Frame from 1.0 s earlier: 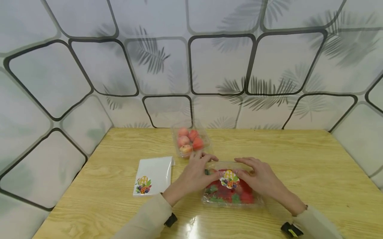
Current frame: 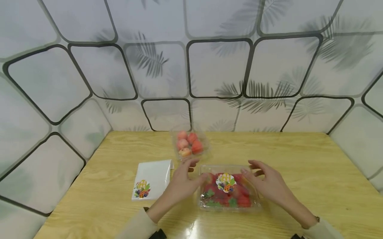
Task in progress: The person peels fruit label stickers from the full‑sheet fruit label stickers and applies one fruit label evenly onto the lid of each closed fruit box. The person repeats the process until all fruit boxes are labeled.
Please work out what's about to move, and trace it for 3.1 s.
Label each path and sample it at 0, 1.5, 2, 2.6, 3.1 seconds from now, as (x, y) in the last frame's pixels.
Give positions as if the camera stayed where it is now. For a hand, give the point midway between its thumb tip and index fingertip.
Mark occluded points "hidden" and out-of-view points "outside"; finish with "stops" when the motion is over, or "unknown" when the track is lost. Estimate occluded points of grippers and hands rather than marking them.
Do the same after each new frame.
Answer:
clear plastic box of strawberries: (229, 189) (230, 189) (239, 182) (250, 168) (258, 163)
left hand: (206, 168) (198, 181) (179, 186) (188, 184) (195, 184)
right hand: (244, 165) (247, 176) (256, 169) (271, 159) (278, 155)

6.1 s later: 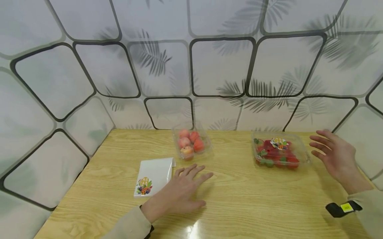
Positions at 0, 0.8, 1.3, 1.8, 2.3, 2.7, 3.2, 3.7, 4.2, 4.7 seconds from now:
clear plastic box of peaches: (191, 141) (191, 141) (191, 141) (191, 141) (191, 141) (191, 141) (191, 141) (191, 141) (197, 147) (198, 149)
left hand: (210, 187) (192, 180) (180, 174) (167, 167) (156, 162) (149, 158) (140, 155) (138, 157) stops

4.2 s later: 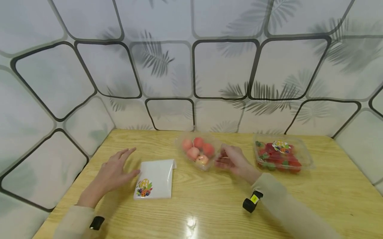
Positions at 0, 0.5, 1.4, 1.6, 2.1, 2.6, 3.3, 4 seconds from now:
clear plastic box of peaches: (198, 149) (200, 152) (198, 155) (198, 155) (201, 155) (204, 158) (210, 165) (219, 172)
left hand: (138, 158) (136, 159) (127, 161) (126, 161) (131, 160) (140, 161) (149, 166) (156, 168)
right hand: (220, 151) (217, 149) (218, 150) (217, 150) (222, 149) (226, 151) (233, 156) (240, 163)

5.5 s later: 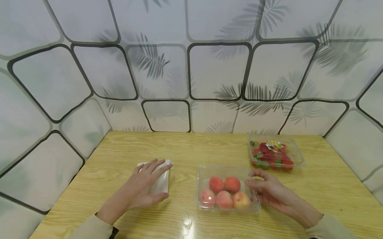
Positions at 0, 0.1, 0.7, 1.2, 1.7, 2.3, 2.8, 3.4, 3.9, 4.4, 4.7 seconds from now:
white sticker backing sheet: (158, 180) (158, 180) (158, 180) (158, 180) (153, 177) (154, 177) (155, 177) (155, 174) (156, 169) (155, 160) (156, 163)
colorful fruit label sticker: (141, 189) (141, 189) (141, 189) (141, 189) (142, 187) (143, 187) (144, 186) (145, 183) (144, 178) (149, 169) (145, 171)
left hand: (170, 178) (171, 179) (147, 162) (134, 168) (136, 169) (138, 169) (140, 168) (142, 167) (143, 161) (145, 161) (141, 160)
right hand: (247, 177) (247, 178) (250, 174) (243, 179) (236, 188) (234, 190) stops

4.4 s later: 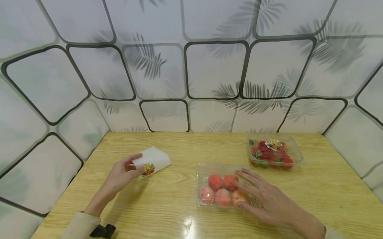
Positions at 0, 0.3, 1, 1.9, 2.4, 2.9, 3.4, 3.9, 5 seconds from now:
white sticker backing sheet: (151, 161) (152, 163) (159, 168) (167, 173) (171, 175) (178, 178) (185, 181) (194, 182) (205, 180)
colorful fruit label sticker: (147, 169) (144, 172) (151, 172) (158, 174) (162, 175) (169, 179) (175, 181) (183, 182) (195, 181)
left hand: (144, 161) (139, 161) (146, 162) (153, 164) (157, 165) (163, 167) (171, 169) (180, 171) (190, 166)
right hand: (234, 193) (235, 192) (234, 193) (234, 193) (234, 193) (234, 192) (234, 193) (234, 192) (218, 182)

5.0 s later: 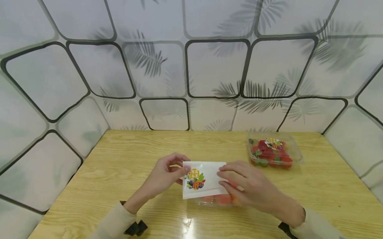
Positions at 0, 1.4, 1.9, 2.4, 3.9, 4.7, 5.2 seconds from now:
white sticker backing sheet: (205, 179) (211, 190) (212, 192) (213, 193) (208, 185) (206, 185) (205, 184)
colorful fruit label sticker: (195, 179) (203, 181) (204, 182) (204, 184) (201, 186) (198, 187) (197, 188)
left hand: (190, 165) (200, 168) (200, 169) (200, 169) (192, 168) (190, 168) (189, 167)
right hand: (218, 181) (205, 176) (206, 175) (206, 177) (206, 182) (206, 185) (206, 187)

